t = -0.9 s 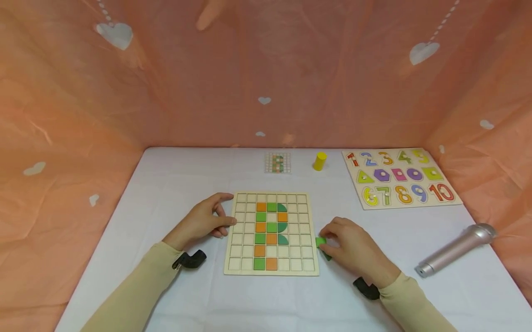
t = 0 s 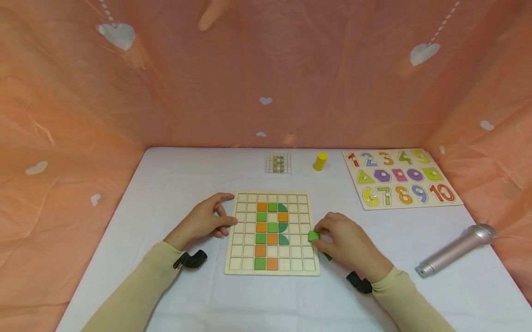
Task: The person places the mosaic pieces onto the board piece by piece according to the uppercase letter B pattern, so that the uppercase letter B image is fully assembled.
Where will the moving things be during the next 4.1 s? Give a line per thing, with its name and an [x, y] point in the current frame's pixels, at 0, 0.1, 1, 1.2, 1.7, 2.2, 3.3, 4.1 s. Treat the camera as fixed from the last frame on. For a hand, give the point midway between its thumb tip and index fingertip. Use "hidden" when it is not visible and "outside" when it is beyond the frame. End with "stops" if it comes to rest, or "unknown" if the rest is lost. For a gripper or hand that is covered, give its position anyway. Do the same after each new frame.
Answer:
light green square mosaic piece: [313, 236] [307, 237] [283, 250] stops
dark green quarter-circle mosaic piece: [328, 256] hidden hidden hidden hidden hidden [329, 254] [302, 253]
right hand: [311, 240] [305, 242] [282, 254] [283, 253] [282, 253] [306, 244] [325, 257] [298, 256]

